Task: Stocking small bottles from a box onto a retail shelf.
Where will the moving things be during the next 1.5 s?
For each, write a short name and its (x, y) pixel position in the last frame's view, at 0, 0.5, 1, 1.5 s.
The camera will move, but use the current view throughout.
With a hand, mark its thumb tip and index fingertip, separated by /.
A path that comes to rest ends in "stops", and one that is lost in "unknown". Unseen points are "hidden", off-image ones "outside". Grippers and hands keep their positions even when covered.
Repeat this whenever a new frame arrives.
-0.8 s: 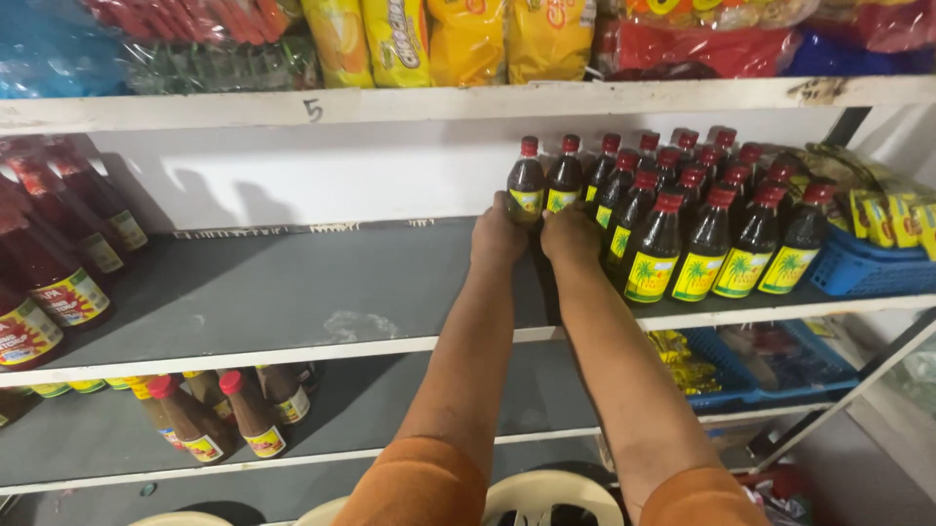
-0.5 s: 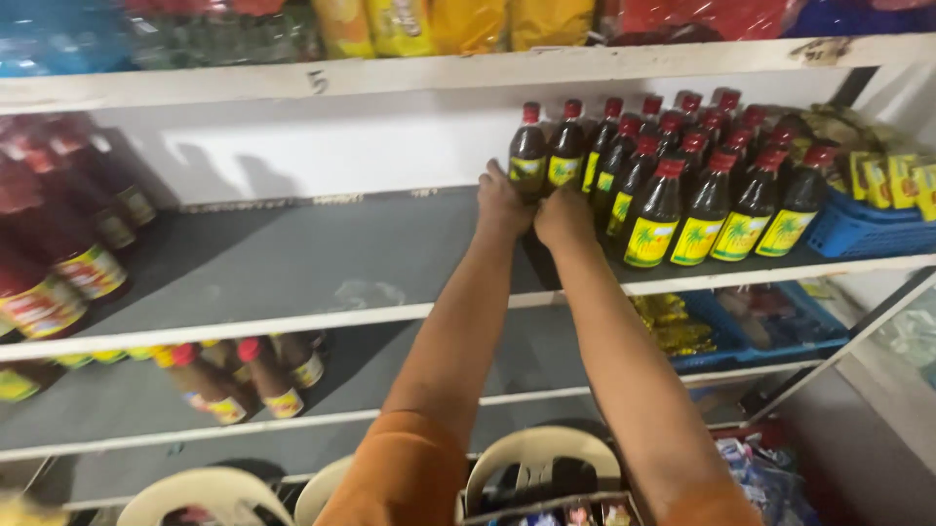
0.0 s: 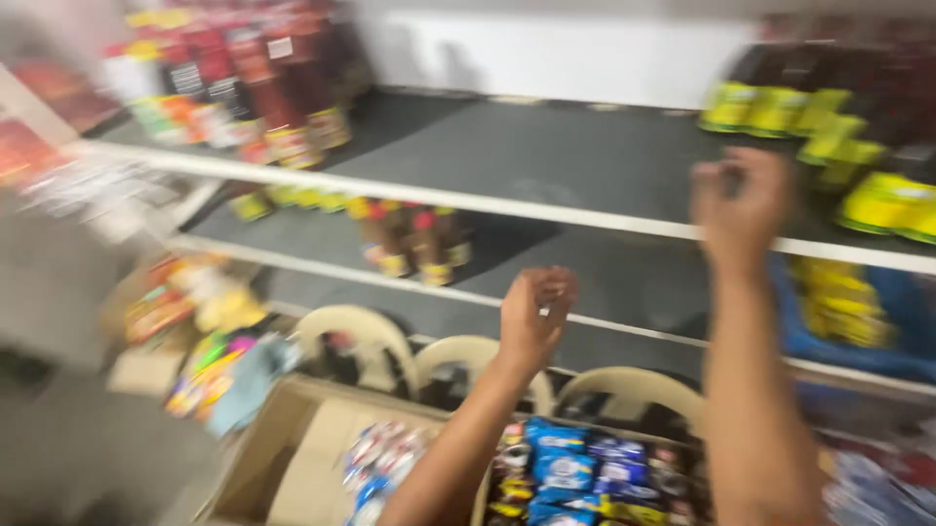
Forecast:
left hand: (572, 292)/(558, 276) (398, 366)/(379, 347) (280, 323)/(267, 310) (252, 252)/(236, 237)
right hand: (706, 166)/(732, 159) (407, 371)/(412, 340) (282, 316)/(293, 282) (254, 250)/(269, 228)

